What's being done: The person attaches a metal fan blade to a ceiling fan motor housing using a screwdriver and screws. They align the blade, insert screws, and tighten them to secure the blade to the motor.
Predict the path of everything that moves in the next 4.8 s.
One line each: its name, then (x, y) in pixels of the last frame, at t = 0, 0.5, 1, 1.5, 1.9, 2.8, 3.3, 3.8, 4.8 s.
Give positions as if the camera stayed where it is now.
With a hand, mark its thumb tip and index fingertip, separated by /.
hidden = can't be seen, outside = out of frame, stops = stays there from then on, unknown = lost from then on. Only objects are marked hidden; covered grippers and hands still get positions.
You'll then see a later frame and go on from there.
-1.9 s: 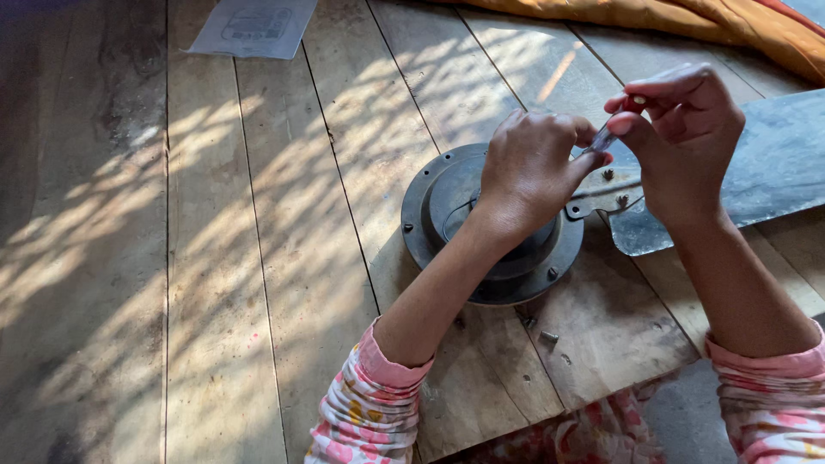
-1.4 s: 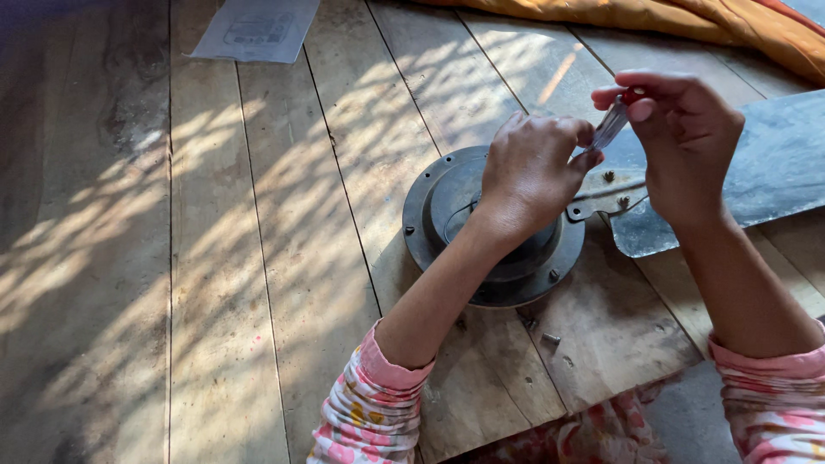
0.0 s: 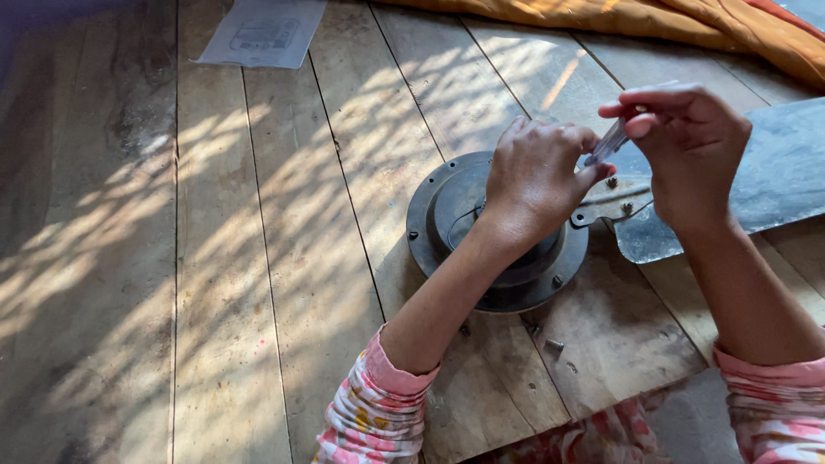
left hand: (618, 173)/(592, 165) (616, 172)/(592, 164) (612, 166)/(593, 164) (618, 171)/(592, 163) (618, 170)/(591, 153) (615, 174)/(585, 163) (615, 166)/(589, 163) (615, 169)/(575, 162) (611, 160)/(587, 149)
right hand: (627, 117)/(632, 104) (624, 126)/(632, 106) (648, 121)/(641, 97) (620, 126)/(654, 112) (623, 115)/(635, 104) (614, 119)/(639, 107) (621, 117)/(655, 104) (616, 118)/(626, 110) (627, 103)/(633, 96)

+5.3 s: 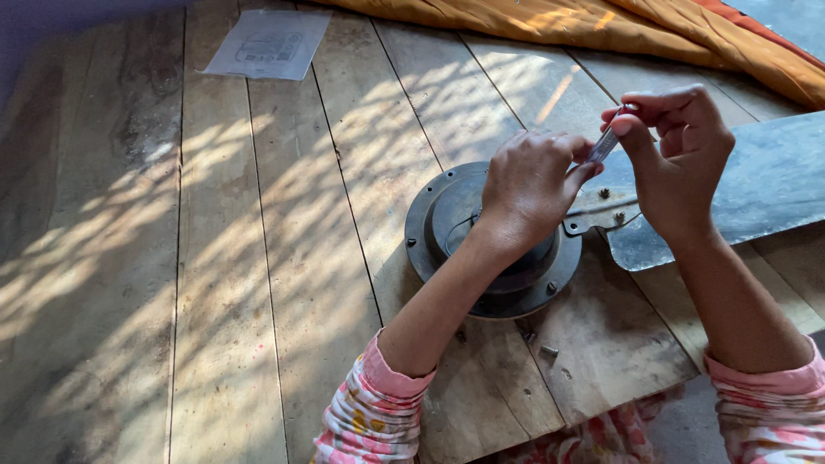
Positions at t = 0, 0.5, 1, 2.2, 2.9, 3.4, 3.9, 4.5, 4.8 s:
right hand: (617, 122)/(635, 111) (611, 122)/(628, 103) (608, 125)/(614, 106) (591, 131)/(607, 109) (596, 130)/(611, 107) (597, 126)/(616, 97) (587, 136)/(612, 99) (597, 133)/(616, 104) (615, 126)/(627, 86)

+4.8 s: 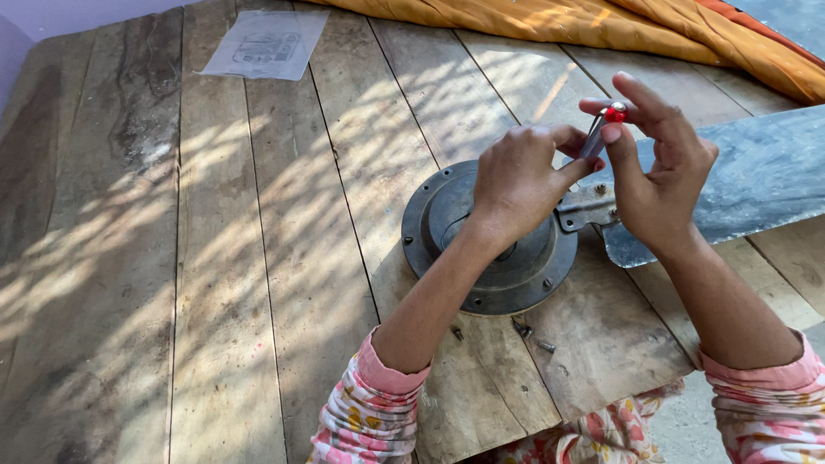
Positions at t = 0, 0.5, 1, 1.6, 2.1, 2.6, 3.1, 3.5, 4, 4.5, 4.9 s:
left hand: (606, 164)/(588, 157) (608, 168)/(588, 155) (609, 166)/(573, 152) (609, 167)/(577, 152) (612, 166)/(580, 162) (605, 165)/(586, 156) (614, 164)/(589, 147) (609, 171)/(576, 156) stops
right hand: (609, 123)/(620, 83) (599, 128)/(618, 88) (588, 131)/(602, 102) (598, 133)/(616, 96) (584, 137)/(612, 116) (605, 126)/(619, 98) (609, 121)/(622, 90) (597, 123)/(613, 105) (602, 118)/(621, 84) (600, 121)/(616, 101) (593, 119)/(611, 96)

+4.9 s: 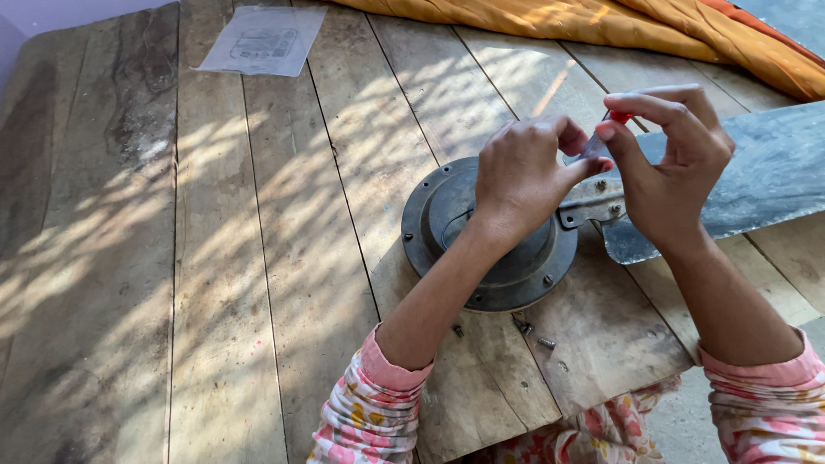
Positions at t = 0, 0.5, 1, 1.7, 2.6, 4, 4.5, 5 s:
clear screwdriver with red cap: (593, 147) (594, 146) (589, 145) (597, 147) (576, 104) (600, 306) (549, 347) (564, 359)
left hand: (612, 168)/(575, 150) (615, 172)/(581, 151) (609, 170)/(572, 150) (610, 170)/(588, 156) (580, 125)/(570, 117) (575, 325)/(565, 307) (513, 363)/(521, 341) (574, 325)/(589, 306)
right hand: (596, 115)/(613, 92) (604, 117)/(615, 97) (602, 120)/(612, 103) (593, 133)/(616, 96) (610, 99)/(605, 89) (565, 323)/(551, 303) (552, 330)/(539, 315) (765, 209)/(767, 202)

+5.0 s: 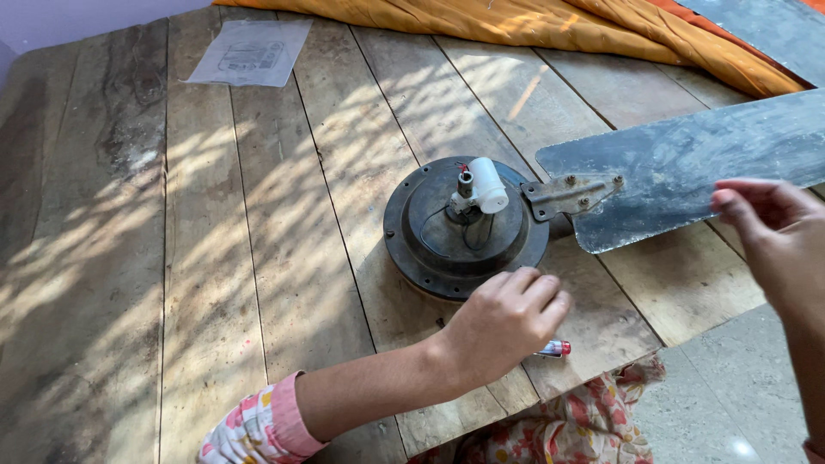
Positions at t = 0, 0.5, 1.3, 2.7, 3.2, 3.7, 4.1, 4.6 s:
blue-grey metal fan blade with bracket: (722, 161) (727, 161) (761, 126) hidden outside stops
round dark ceiling fan motor: (465, 228) (465, 228) (465, 228) (465, 228) (465, 228) (468, 229) (460, 212) (424, 154)
left hand: (544, 314)/(557, 295) (585, 272)/(598, 253) (627, 232)/(662, 193) (654, 205)/(710, 131) (598, 248)/(624, 206) (550, 276)/(564, 239) (535, 259)/(549, 223) (491, 200)/(494, 138)
right hand: (724, 201)/(726, 195) (785, 184)/(785, 188) outside unknown

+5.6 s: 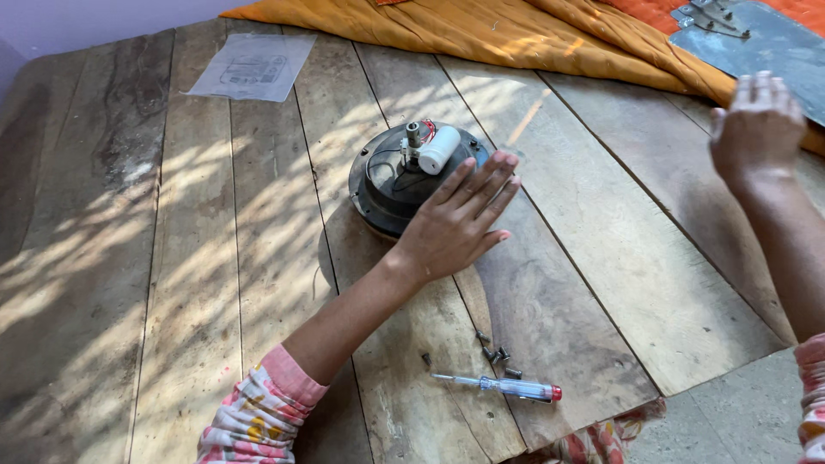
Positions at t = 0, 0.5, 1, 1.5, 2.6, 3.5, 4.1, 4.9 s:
blue-grey metal fan blade with bracket: (780, 54) (780, 54) (787, 45) outside (808, 242) (701, 369) (700, 361) (657, 352)
left hand: (507, 235)/(511, 177) (526, 237)/(528, 193) (661, 176)/(681, 136) (725, 126)/(759, 87) (693, 215)/(730, 175) (674, 321)/(709, 278) (623, 316)/(644, 268) (596, 314)/(624, 273)

